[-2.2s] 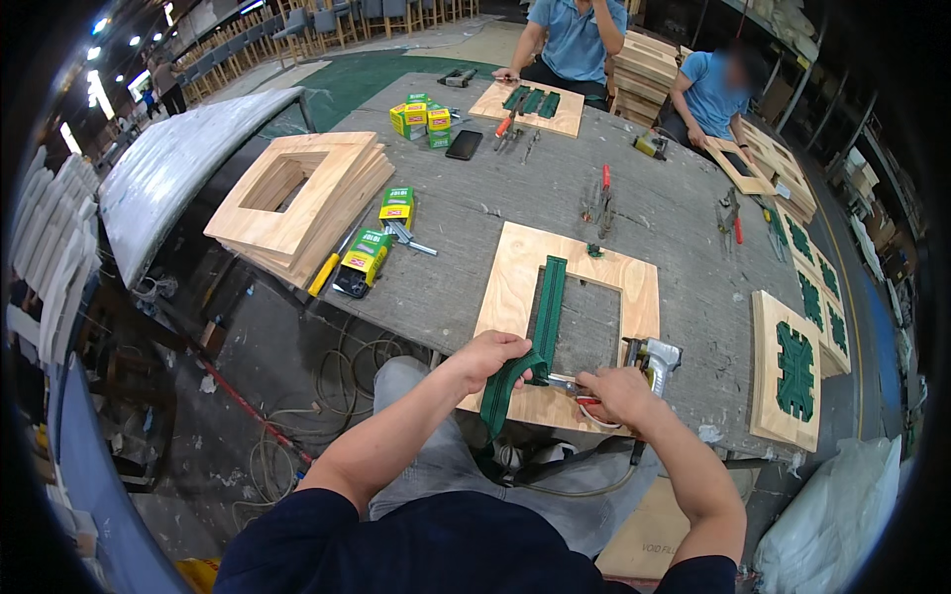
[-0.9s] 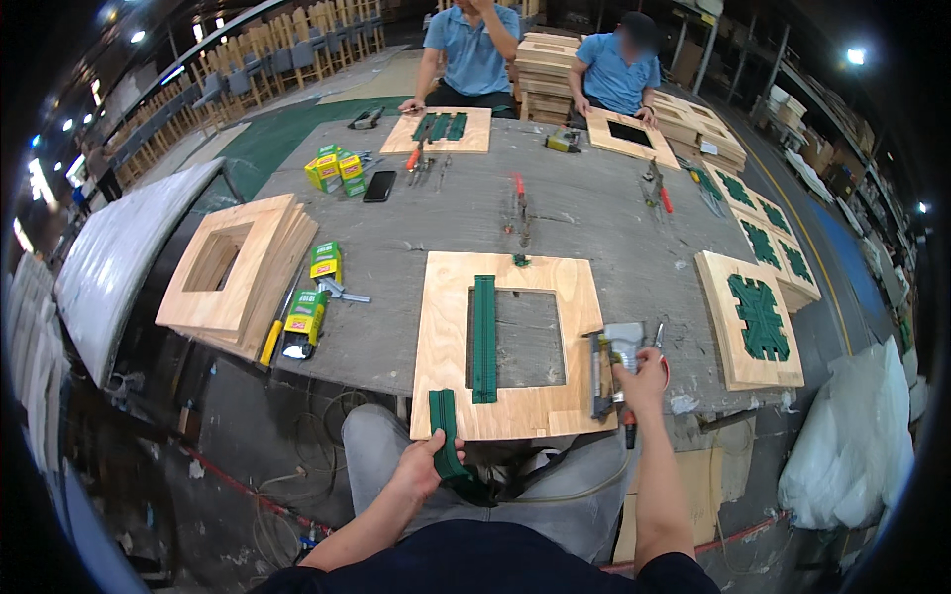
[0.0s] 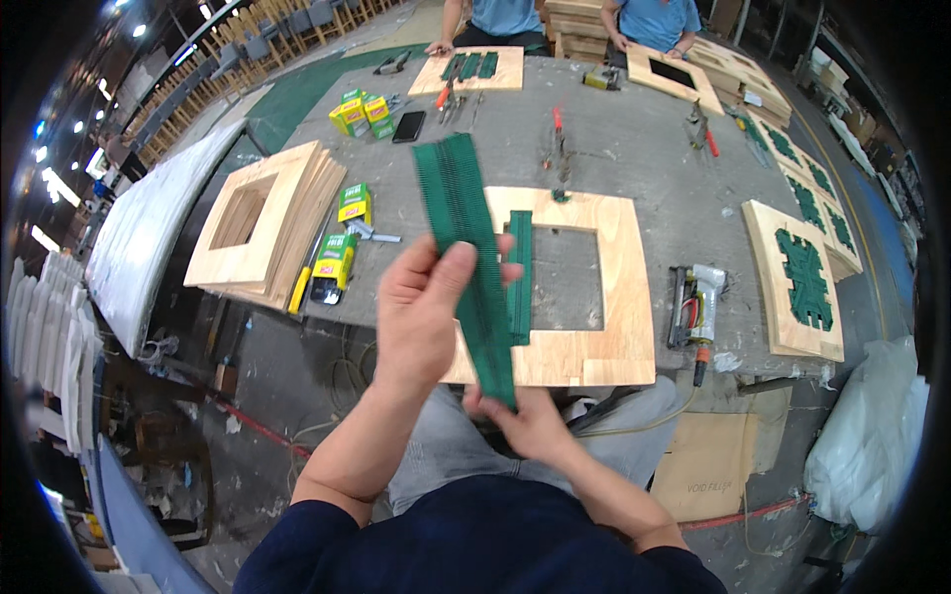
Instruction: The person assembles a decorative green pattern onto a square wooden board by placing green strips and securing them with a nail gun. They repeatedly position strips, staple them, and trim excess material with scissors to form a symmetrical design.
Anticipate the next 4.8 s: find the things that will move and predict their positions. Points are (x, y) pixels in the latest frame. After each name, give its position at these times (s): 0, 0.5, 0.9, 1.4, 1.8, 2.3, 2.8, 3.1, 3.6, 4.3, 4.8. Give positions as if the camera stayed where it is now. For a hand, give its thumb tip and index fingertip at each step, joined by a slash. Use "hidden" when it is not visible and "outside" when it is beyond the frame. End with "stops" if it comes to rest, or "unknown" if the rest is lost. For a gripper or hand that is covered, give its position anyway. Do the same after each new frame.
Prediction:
long green webbing strap: (473, 270) (569, 375) (559, 382) (562, 389) (577, 390) (593, 346) (580, 313) stops
left hand: (462, 248)/(478, 228) (563, 397)/(569, 392) (552, 364)/(553, 367) (558, 376)/(559, 372) (572, 380)/(575, 371) (577, 408)/(582, 403) (566, 358)/(574, 339) (576, 254)/(576, 226) (582, 255)/(583, 226) stops
right hand: (482, 408)/(475, 392) (585, 356)/(578, 354) (576, 377)/(580, 374) (579, 386)/(584, 377) (591, 382)/(593, 373) (616, 283)/(616, 280) (586, 225)/(588, 223) (578, 222)/(581, 221) (583, 224)/(589, 223) (608, 207)/(604, 213) (699, 306)/(714, 313)

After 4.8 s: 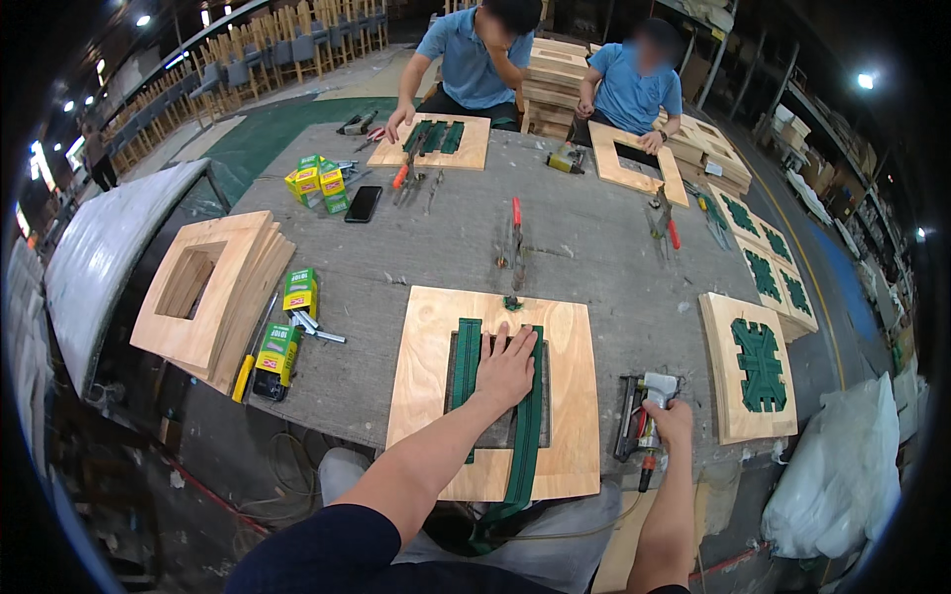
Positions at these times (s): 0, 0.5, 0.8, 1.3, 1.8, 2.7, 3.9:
pneumatic staple gun: (646, 410) (658, 397) (596, 363) (564, 351) (557, 350) (556, 351) (613, 359)
left hand: (532, 359)/(534, 329) (528, 358)/(530, 328) (534, 360)/(536, 329) (534, 361)/(535, 330) (526, 359)/(531, 338) (525, 359)/(528, 349) (522, 344)/(517, 337)
right hand: (648, 405)/(663, 410) (655, 381)/(662, 377) (589, 330)/(591, 335) (541, 322)/(550, 326) (535, 322)/(543, 324) (533, 328)/(541, 328) (629, 349)/(637, 350)

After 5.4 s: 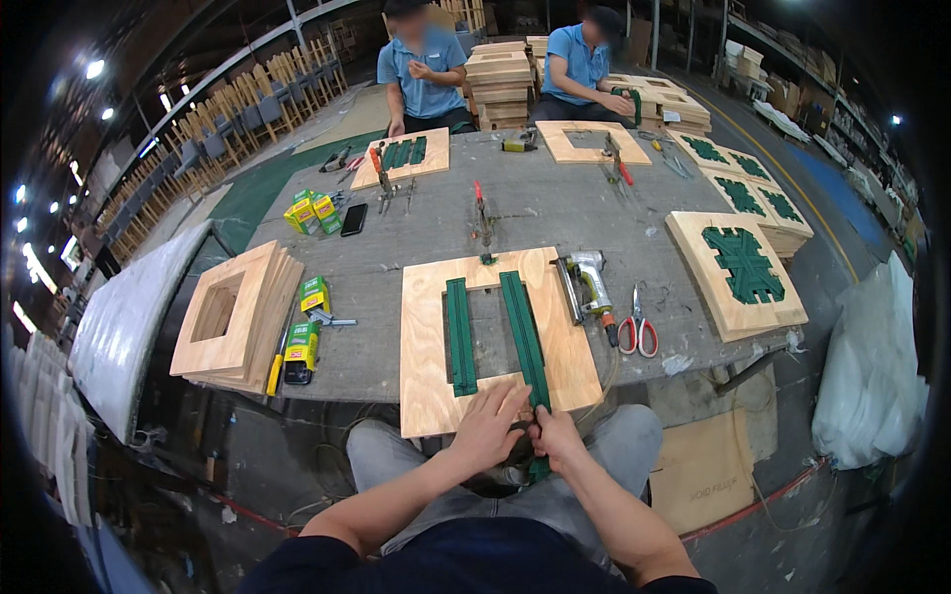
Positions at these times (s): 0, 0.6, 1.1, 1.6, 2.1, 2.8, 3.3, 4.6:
pneumatic staple gun: (587, 287) (587, 287) (587, 287) (587, 287) (587, 287) (587, 287) (587, 287) (565, 399)
left hand: (518, 430)/(526, 392) (524, 423)/(546, 386) (523, 425)/(547, 395) (527, 423)/(546, 396) (538, 441)/(531, 429) (560, 430)/(558, 446) (558, 438)/(560, 409) (562, 426)/(560, 414)
right hand: (539, 405)/(528, 420) (539, 430)/(530, 446) (539, 438)/(532, 454) (536, 437)/(535, 452) (538, 430)/(541, 448) (544, 445)/(541, 457) (616, 281)/(628, 284) (550, 395)/(558, 397)

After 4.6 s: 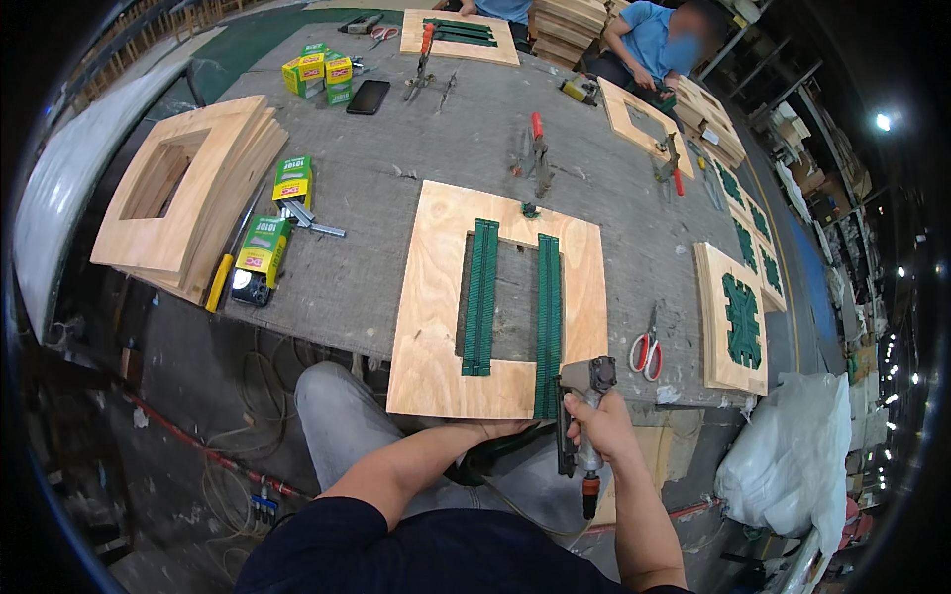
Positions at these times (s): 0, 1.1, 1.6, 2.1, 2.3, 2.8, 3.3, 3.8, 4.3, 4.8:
red-and-white handled scissors: (648, 343) (648, 343) (648, 343) (648, 343) (648, 343) (648, 343) (648, 343) (648, 343) (648, 343) (669, 365)
pneumatic staple gun: (581, 408) (567, 414) (591, 425) (583, 407) (582, 407) (572, 405) (603, 405) (629, 293) stops
long green webbing strap: (547, 342) (550, 340) (547, 367) (534, 370) (533, 369) (526, 370) (554, 366) (546, 364) (542, 364) (553, 362)
left hand: (545, 416)/(540, 399) (544, 419)/(538, 404) (539, 427)/(541, 427) (548, 339)/(549, 349) (548, 339)/(550, 347) (548, 335)/(552, 343) (553, 366)/(545, 363) (543, 383)/(537, 379) (540, 380)/(533, 378) (551, 375)/(544, 372)
right hand: (566, 398)/(570, 401) (551, 401)/(557, 399) (581, 408)/(584, 407) (566, 394)/(567, 398) (561, 396)/(565, 399) (553, 396)/(555, 392) (603, 376)/(602, 381) (630, 257)/(619, 269) (639, 330)/(648, 314) (661, 368)/(679, 342)

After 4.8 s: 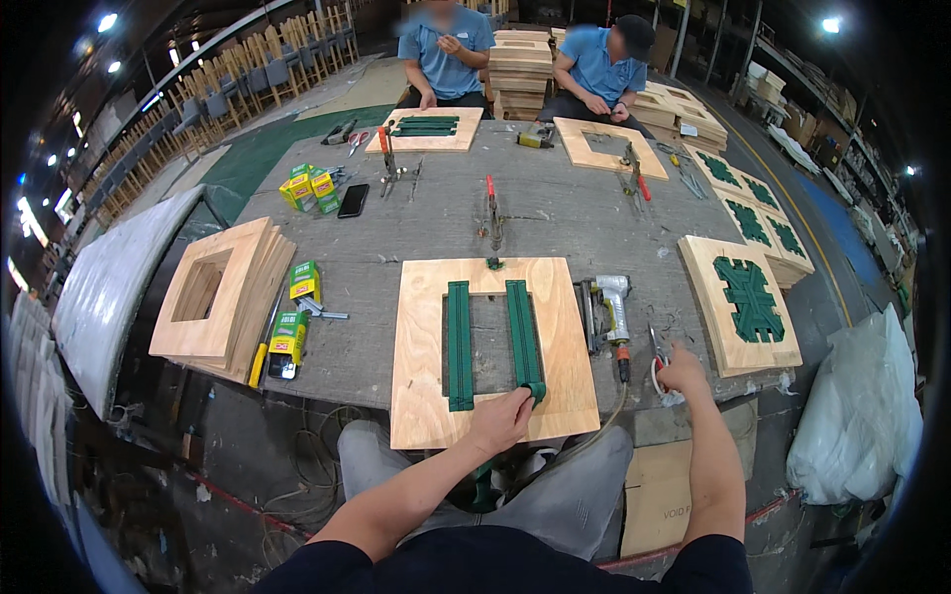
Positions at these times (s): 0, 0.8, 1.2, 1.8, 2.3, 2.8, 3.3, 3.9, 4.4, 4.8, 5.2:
red-and-white handled scissors: (658, 365) (584, 408) (572, 405) (656, 382) (672, 375) stops
long green webbing strap: (532, 389) (505, 401) (497, 406) (448, 429) (406, 369) (352, 349) (379, 357) (466, 389) (490, 401) (494, 424) (493, 431)
left hand: (532, 401)/(526, 400) (521, 363)/(521, 377) (511, 369)/(512, 383) (442, 379)/(449, 392) (366, 324)/(386, 327) (214, 240)/(257, 232) (260, 254)/(295, 224) (424, 333)/(473, 338) (490, 398)/(492, 386) (485, 410)/(486, 412) (488, 417)/(489, 421)
right hand: (662, 372)/(677, 342) (582, 432)/(592, 401) (573, 422)/(574, 398) (650, 382)/(664, 369) (502, 503)/(506, 457) (421, 473)/(423, 470) (562, 453)/(558, 456) (464, 447)/(464, 455) (507, 425)/(503, 419) stops

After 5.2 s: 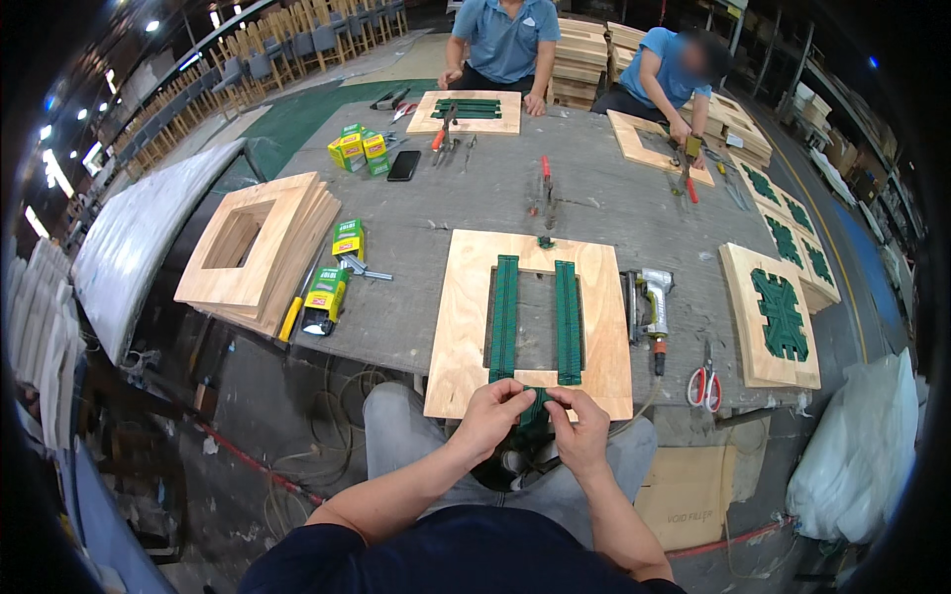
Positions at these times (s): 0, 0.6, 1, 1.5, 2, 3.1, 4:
pneumatic staple gun: (649, 306) (649, 306) (649, 306) (649, 306) (649, 306) (660, 308) (564, 281)
long green webbing strap: (535, 407) (542, 414) (539, 401) (543, 346) stops
left hand: (532, 392)/(532, 396) (536, 402)/(537, 390) (537, 384)/(536, 374) (521, 305)/(520, 286) (538, 293)/(533, 268) stops
right hand: (551, 403)/(554, 395) (557, 401)/(558, 395) (552, 383)/(554, 376) (545, 268)/(546, 268) (541, 265)/(545, 264) (659, 306)/(668, 296) (548, 255)/(555, 261)

